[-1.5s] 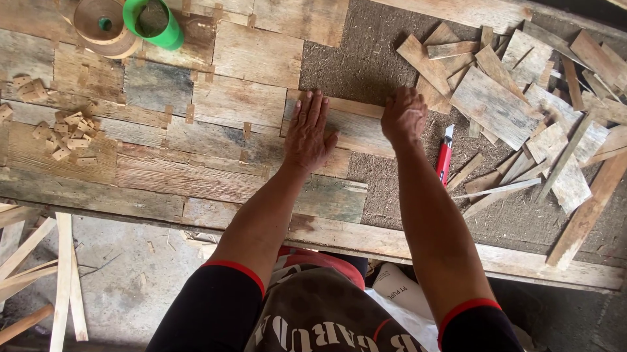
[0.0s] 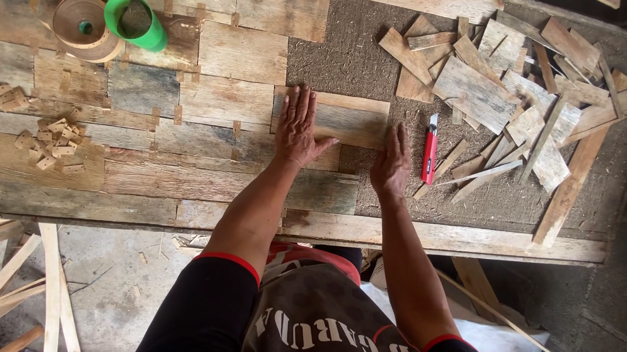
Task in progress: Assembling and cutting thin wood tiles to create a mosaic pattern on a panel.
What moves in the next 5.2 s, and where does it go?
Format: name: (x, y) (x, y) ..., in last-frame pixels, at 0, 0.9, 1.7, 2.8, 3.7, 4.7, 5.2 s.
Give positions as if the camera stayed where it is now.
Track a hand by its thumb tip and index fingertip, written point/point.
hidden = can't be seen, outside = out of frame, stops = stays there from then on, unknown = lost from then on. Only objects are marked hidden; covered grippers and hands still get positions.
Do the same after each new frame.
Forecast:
left hand: (338, 141)/(310, 91) (328, 128)/(306, 91) (332, 132)/(310, 92) (328, 138)/(306, 98) (269, 222)/(230, 203) (258, 221)/(217, 206) (254, 221)/(213, 206)
right hand: (387, 140)/(394, 123) (401, 192)/(431, 182) (402, 193)/(435, 184) (419, 185)/(451, 177) (423, 174)/(438, 162) (427, 175)/(443, 166) (427, 175)/(436, 171)

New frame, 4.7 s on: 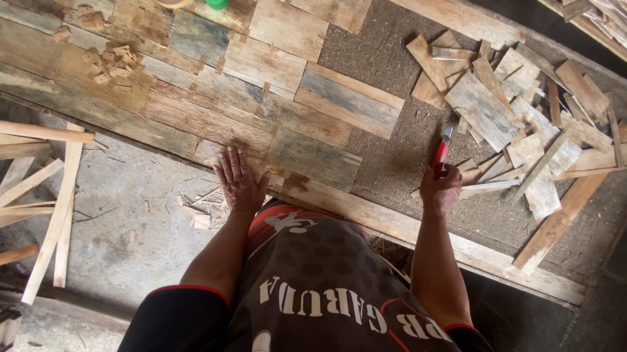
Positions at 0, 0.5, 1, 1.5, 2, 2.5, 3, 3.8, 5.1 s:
red utility knife: (442, 152) (443, 155) (442, 154) (441, 155) (442, 154) (443, 155) (442, 156) (443, 156) (457, 152)
right hand: (430, 173)/(447, 168) (430, 173)/(440, 171) (429, 174)/(439, 171) (430, 174)/(440, 172) (428, 174)/(443, 170) (425, 172)/(443, 171) (427, 172)/(444, 171) (427, 173)/(445, 172) (400, 109)/(400, 103)

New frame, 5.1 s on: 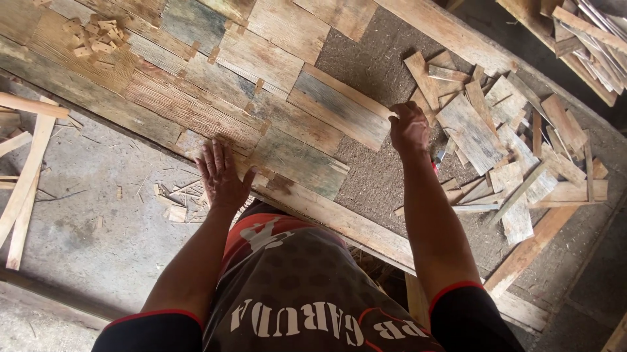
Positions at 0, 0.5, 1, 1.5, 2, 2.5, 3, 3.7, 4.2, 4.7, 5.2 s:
red utility knife: (436, 165) (436, 165) (436, 165) (436, 165) (436, 165) (438, 161) (436, 155) (390, 73) (387, 77) (389, 81) (389, 88)
narrow tan wood strip: (348, 91) (350, 97) (350, 98) (385, 96) (385, 106) (374, 106) (371, 103) (368, 102) (369, 101) (371, 97) (372, 96)
left hand: (256, 167)/(224, 141) (343, 141)/(328, 110) (351, 142)/(336, 114) (350, 143)/(333, 119) (329, 132)/(329, 123) (341, 134)/(339, 121) (355, 144)/(366, 109) (349, 143)/(365, 107) stops
right hand: (391, 116)/(392, 111) (378, 118)/(387, 109) (380, 119)/(389, 116) (390, 136)/(392, 134) (382, 145)/(383, 144) (415, 175)/(431, 172) (415, 180)/(427, 181) (377, 113)/(383, 95) (376, 116)/(381, 100) (374, 125)/(381, 105) (370, 132)/(380, 111)

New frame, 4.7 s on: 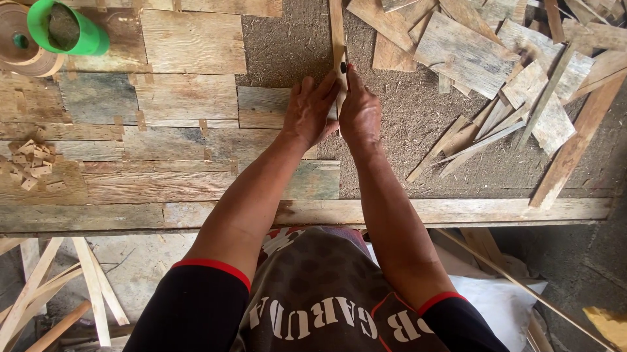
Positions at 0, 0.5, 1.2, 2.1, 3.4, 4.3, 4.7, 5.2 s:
red utility knife: (348, 75) (350, 82) (350, 87) (350, 98) (352, 117) (352, 126) stops
left hand: (337, 128)/(339, 80) (335, 127)/(339, 80) (330, 124)/(341, 77) (341, 128)/(340, 73) (301, 101)/(339, 73) (316, 111)/(348, 78) (335, 117)/(347, 75) (336, 117)/(347, 74)
right hand: (356, 94)/(354, 66) (354, 103)/(356, 73) (355, 110)/(353, 77) (351, 118)/(354, 89) (358, 134)/(354, 110) (360, 148)/(355, 121) (359, 151)/(355, 124) (360, 158)/(357, 128)

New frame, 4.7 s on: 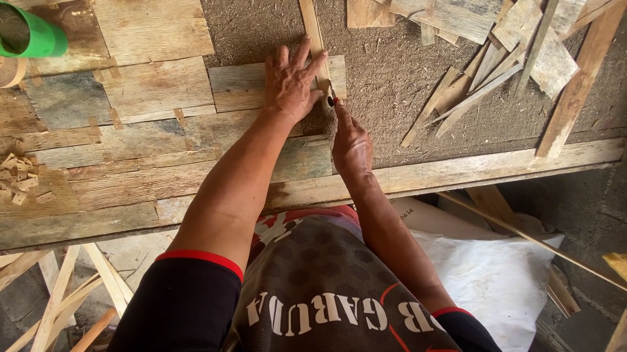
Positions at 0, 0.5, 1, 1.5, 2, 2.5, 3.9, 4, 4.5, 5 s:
red utility knife: (335, 103) (336, 106) (337, 110) (338, 114) (338, 118) (343, 132) (400, 116) stops
left hand: (319, 96)/(324, 50) (319, 96)/(324, 49) (320, 96)/(324, 49) (322, 95)/(324, 48) (320, 95)/(323, 47) (320, 93)/(321, 43) (315, 95)/(305, 40) (315, 93)/(304, 39) (270, 81)/(252, 60) (266, 89)/(237, 74)
right hand: (348, 129)/(340, 100) (350, 135)/(342, 104) (352, 139)/(343, 106) (351, 142)/(344, 111) (351, 146)/(344, 115) (356, 149)/(346, 126) (465, 114)/(471, 119) (461, 110)/(476, 114) (318, 98)/(339, 93) (331, 98)/(340, 99)

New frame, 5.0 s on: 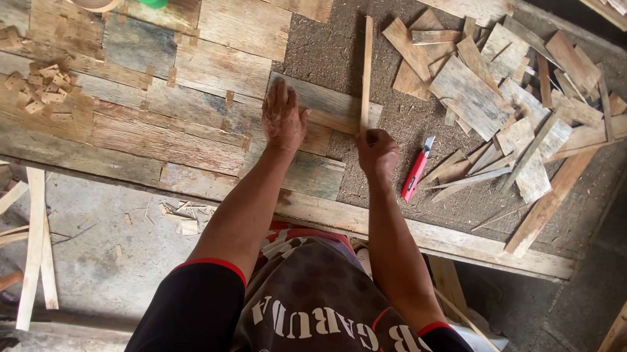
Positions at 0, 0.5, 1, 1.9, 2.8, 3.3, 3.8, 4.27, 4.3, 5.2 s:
narrow tan wood strip: (366, 78) (331, 90) stops
left hand: (309, 108)/(289, 87) (309, 112)/(287, 88) (308, 115)/(284, 81) (309, 117)/(288, 83) (305, 117)/(302, 81) (299, 120)/(306, 84) (302, 118)/(306, 82) (296, 119)/(305, 81) stops
right hand: (360, 135)/(366, 139) (380, 111)/(383, 114) (374, 108)/(379, 108) (384, 103)/(383, 102) (384, 104)/(386, 103) (382, 114)/(387, 114) (377, 115)/(380, 119) (376, 118)/(382, 115) (376, 117)/(382, 114) (377, 114)/(378, 111)

